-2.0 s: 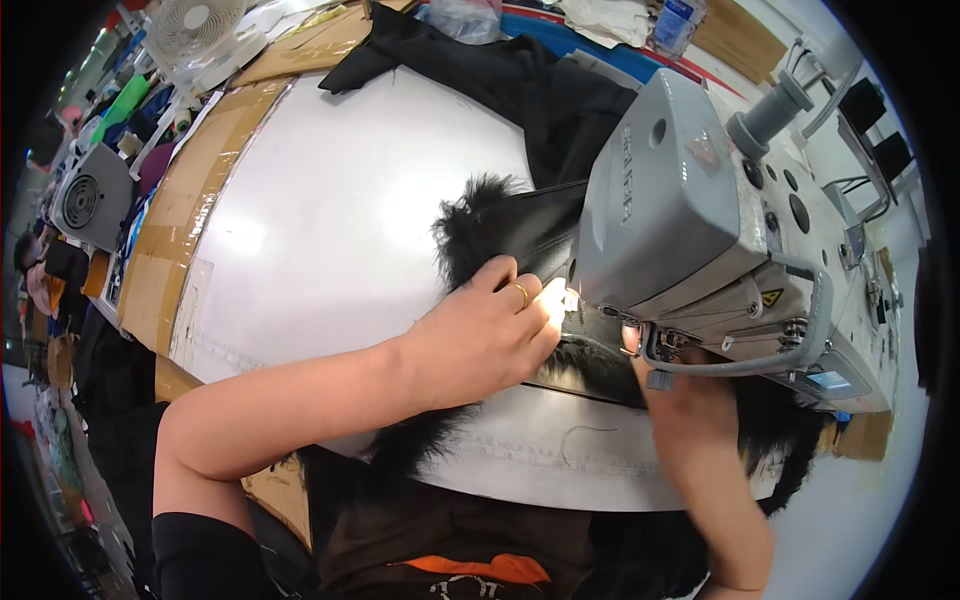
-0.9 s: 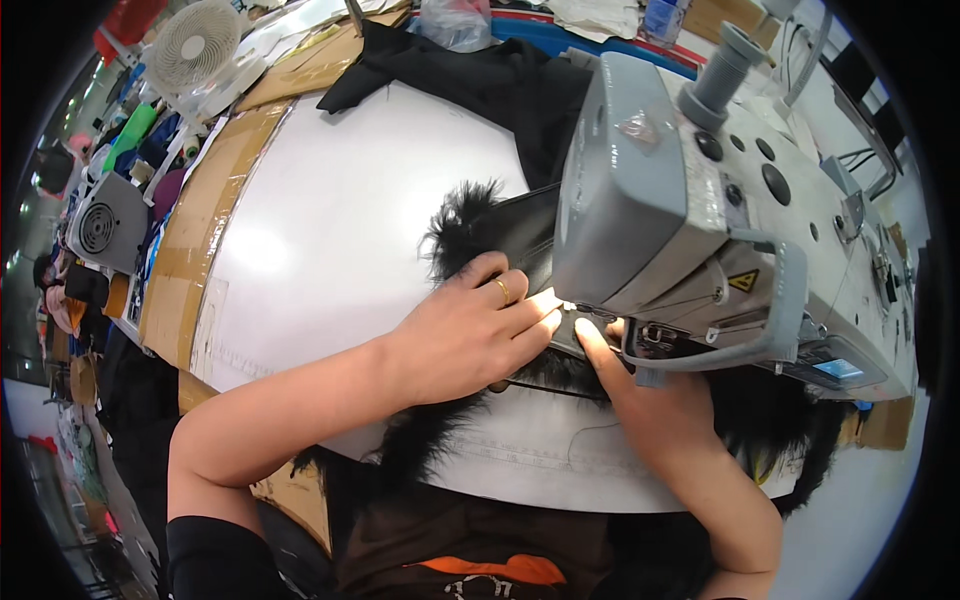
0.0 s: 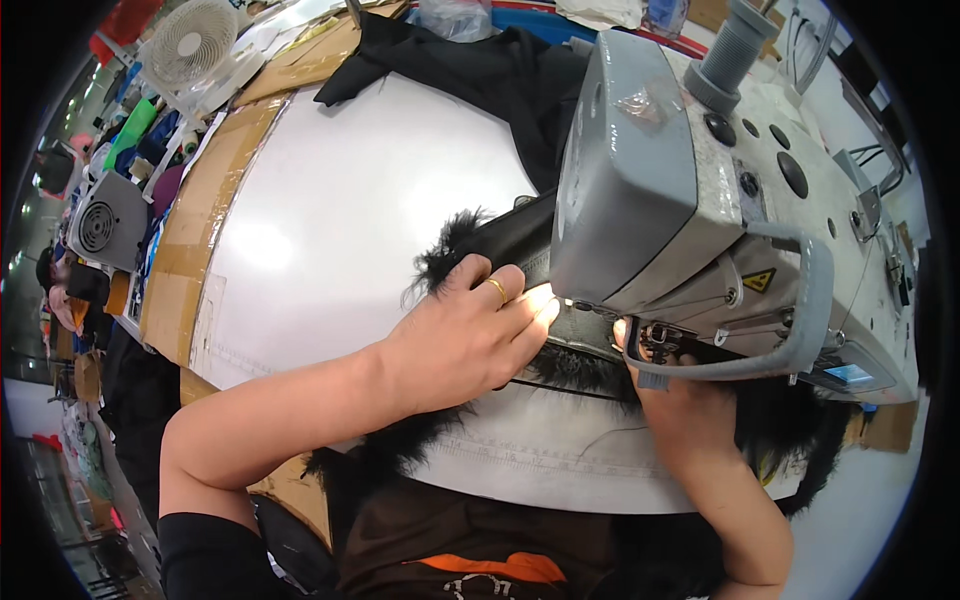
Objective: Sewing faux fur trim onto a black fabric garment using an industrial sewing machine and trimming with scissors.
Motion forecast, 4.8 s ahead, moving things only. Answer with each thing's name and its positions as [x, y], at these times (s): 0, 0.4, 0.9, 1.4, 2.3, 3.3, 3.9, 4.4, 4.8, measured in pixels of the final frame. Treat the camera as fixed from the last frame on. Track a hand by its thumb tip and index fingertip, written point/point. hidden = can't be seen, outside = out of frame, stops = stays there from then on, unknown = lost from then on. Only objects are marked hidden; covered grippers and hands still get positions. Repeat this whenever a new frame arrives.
black garment with fur trim: [533, 237] [544, 232] [556, 234] [545, 227] [535, 233] [548, 249] [560, 243] [564, 240] [554, 255]
black faux fur strip: [398, 442] [404, 432] [399, 439] [391, 443] [391, 432] [389, 447] [390, 445] [392, 443] [378, 449]
left hand: [511, 348]/[535, 318] [516, 344]/[515, 329] [513, 345]/[511, 334] [517, 340]/[513, 334] [502, 333]/[530, 300] [520, 346]/[535, 325] [523, 343]/[526, 327] [525, 341]/[531, 324] [526, 350]/[547, 322]
right hand: [651, 378]/[639, 356] [666, 373]/[638, 333] [676, 385]/[663, 335] [615, 376]/[596, 328] [657, 377]/[643, 350] [682, 395]/[679, 358] [679, 394]/[691, 348] [681, 389]/[663, 345] [653, 405]/[625, 354]

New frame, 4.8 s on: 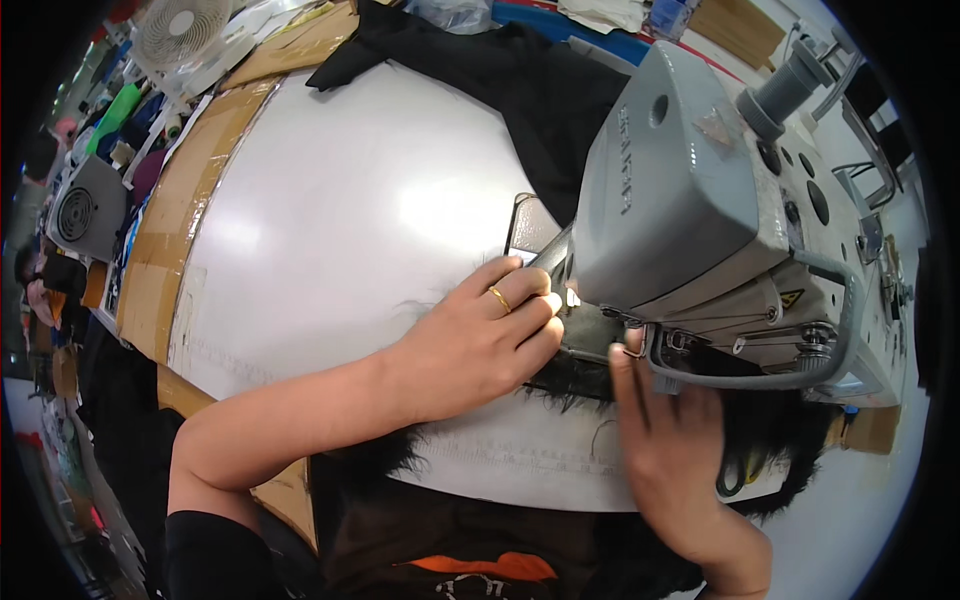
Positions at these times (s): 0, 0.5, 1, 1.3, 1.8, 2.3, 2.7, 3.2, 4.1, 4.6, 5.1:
black garment with fur trim: [558, 255] [550, 279] [536, 313] [543, 317] [560, 318] [578, 340] [577, 347] [584, 350] [599, 352] [594, 350] [564, 318]
black faux fur strip: [375, 453] [375, 427] [370, 418] [375, 416] [376, 422] [377, 427] [376, 433] [362, 451] [372, 448] [370, 446] [367, 428]
left hand: [528, 351]/[551, 323] [503, 307]/[529, 280] [484, 319]/[508, 300] [489, 317]/[512, 300] [497, 335]/[526, 309] [512, 336]/[546, 313] [512, 339]/[547, 318] [514, 340]/[555, 315] [526, 337]/[563, 316] [523, 341]/[562, 317] [492, 328]/[530, 319]
right hand: [650, 407]/[624, 356] [603, 379]/[586, 324] [590, 368]/[573, 340] [606, 365]/[583, 330] [628, 380]/[607, 340] [646, 385]/[619, 339] [645, 394]/[628, 363] [645, 396]/[646, 373] [659, 389]/[662, 367] [652, 371]/[652, 354] [641, 389]/[605, 335]

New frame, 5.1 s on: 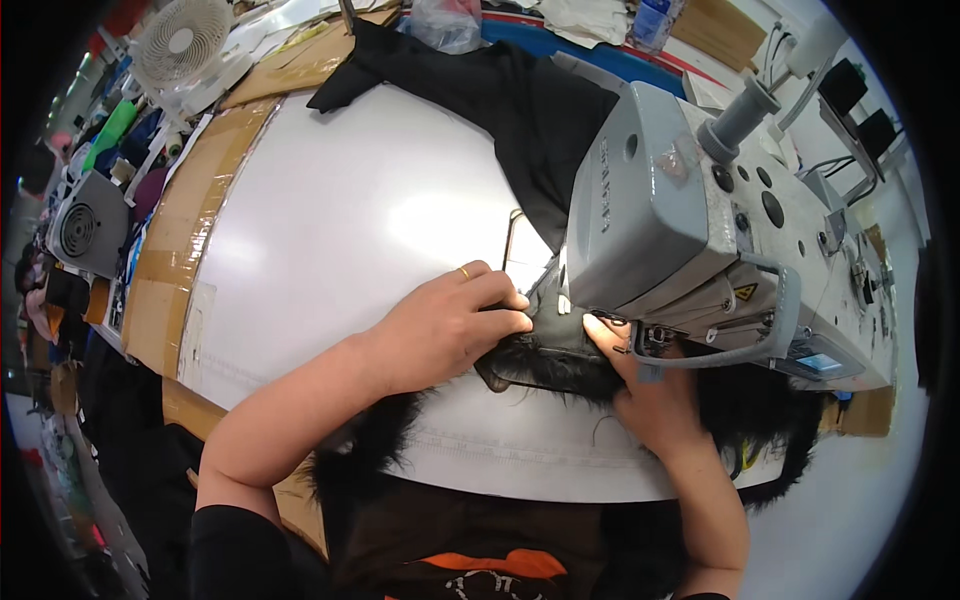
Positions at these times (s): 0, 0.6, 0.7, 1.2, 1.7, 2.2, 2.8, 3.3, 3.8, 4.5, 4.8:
black garment with fur trim: [558, 322] [592, 333] stops
green and yellow scissors: [739, 454] [733, 451] [724, 447] [679, 545] [517, 409] [511, 389] [505, 384] [502, 381] [516, 478] [736, 437] [735, 437]
black faux fur strip: [379, 432] [380, 398] [370, 401] [399, 385] [399, 378] [394, 377] [391, 377] [391, 376] [368, 351] [213, 384] [161, 392]
left hand: [492, 335]/[527, 324] [479, 285]/[498, 274] [482, 283]/[499, 272] [502, 288]/[504, 275] [495, 283]/[493, 272] [491, 284]/[488, 274] [490, 283]/[484, 277] [488, 279]/[481, 275] [439, 239]/[445, 223] [153, 310]/[156, 300] [93, 353]/[92, 345]
right hand: [634, 386]/[597, 337] [731, 457]/[749, 442] [728, 454]/[750, 434] [662, 565]/[687, 525] [517, 411]/[490, 399] [511, 385]/[484, 381] [497, 381]/[479, 381] [491, 382]/[474, 378] [503, 497]/[505, 459] [740, 428]/[752, 416] [743, 413]/[755, 398]

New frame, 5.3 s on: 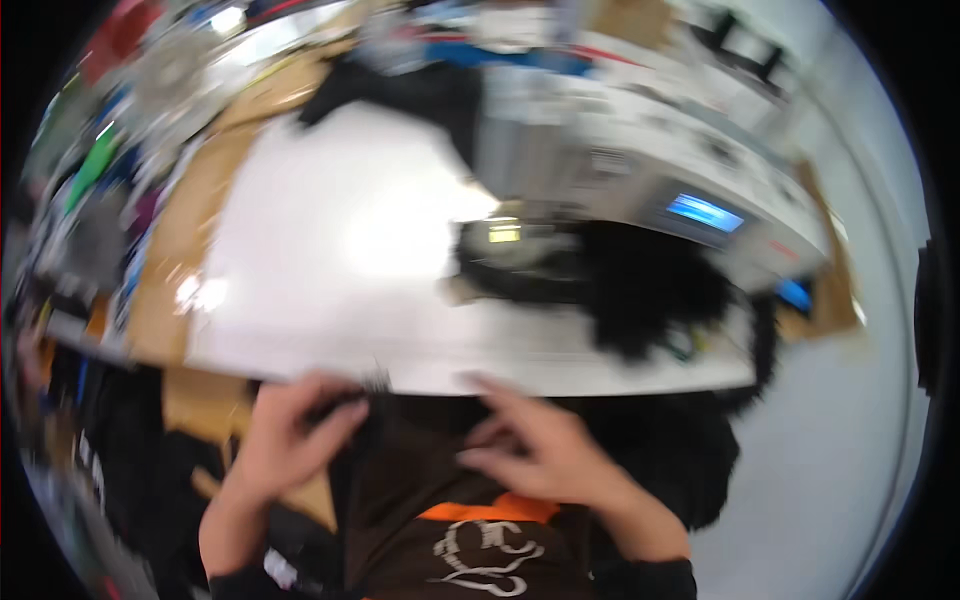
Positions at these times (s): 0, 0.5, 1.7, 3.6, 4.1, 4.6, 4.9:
black garment with fur trim: [540, 262] [540, 262] [540, 261] [546, 270] [537, 268] [519, 259] [516, 258]
black faux fur strip: [372, 412] [756, 374] hidden hidden hidden hidden hidden
left hand: [349, 405]/[347, 392] [609, 457]/[625, 430] [461, 236]/[495, 230] [486, 261]/[503, 251] [480, 264]/[496, 259] stops
right hand: [485, 458]/[482, 387] [775, 346]/[765, 355] [579, 335]/[569, 306] [508, 287]/[515, 280] [526, 311]/[534, 272] [535, 313]/[524, 270] [531, 300]/[520, 268]

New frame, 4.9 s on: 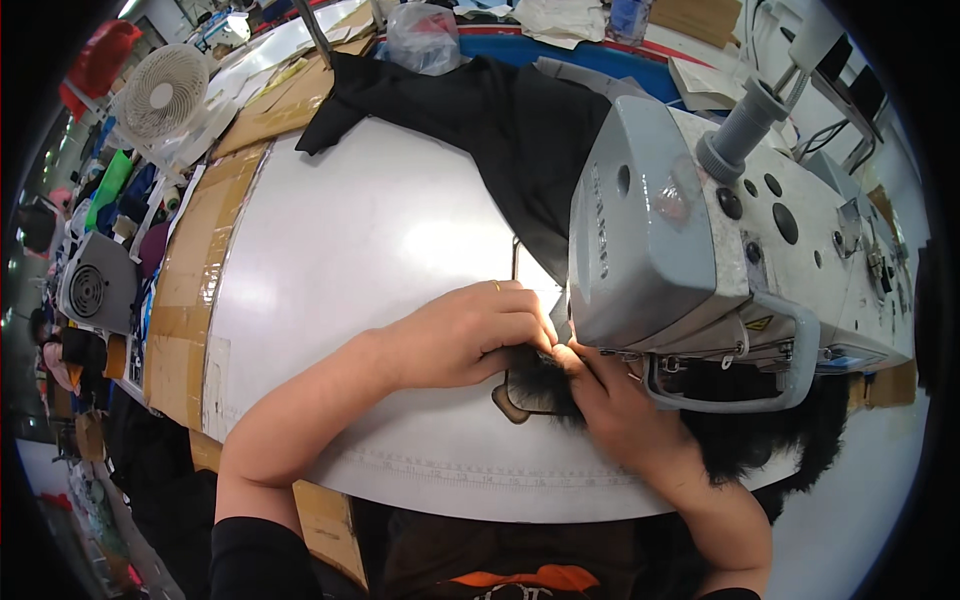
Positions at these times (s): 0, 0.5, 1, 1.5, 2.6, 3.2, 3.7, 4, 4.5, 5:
black garment with fur trim: [562, 330] [565, 332] [560, 330] [560, 334] [569, 357] [563, 362] [569, 359] [571, 358] [572, 356] [566, 338]
left hand: [514, 352]/[537, 349] [516, 369]/[535, 351] [502, 389]/[539, 359] [520, 396]/[537, 366] [530, 365]/[554, 344] [526, 362]/[550, 342] [522, 364]/[541, 346] [526, 362]/[544, 345] [520, 356]/[534, 343] [532, 382]/[554, 359]
right hand: [578, 384]/[567, 348] [582, 386]/[570, 352] [573, 391]/[563, 355] [589, 412]/[572, 372] [611, 376]/[590, 348] [614, 377]/[588, 348] [620, 373]/[594, 342] [616, 366]/[593, 343] [623, 371]/[605, 354] [598, 402]/[582, 364]

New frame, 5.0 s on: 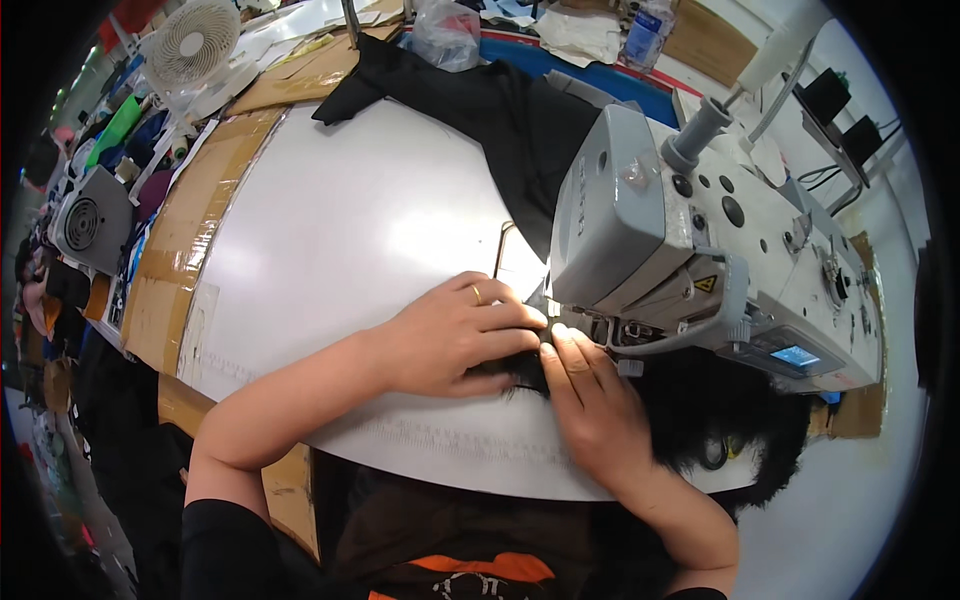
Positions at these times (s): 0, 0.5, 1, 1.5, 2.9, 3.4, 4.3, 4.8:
black garment with fur trim: [543, 322] [542, 169] [397, 162] [329, 197] [219, 282] [149, 292] [138, 261] [178, 179]
left hand: [506, 360]/[530, 339] [459, 204]/[464, 196] [219, 209]/[217, 201] [343, 279]/[350, 241] [259, 401]/[259, 355] [93, 333]/[99, 291] unknown
right hand: [567, 387]/[555, 349] [665, 352]/[659, 314] [663, 280]/[665, 249] [620, 330]/[619, 304] [203, 480]/[142, 415] [238, 442]/[223, 367] [245, 468]/[260, 437] [222, 484]/[249, 466]

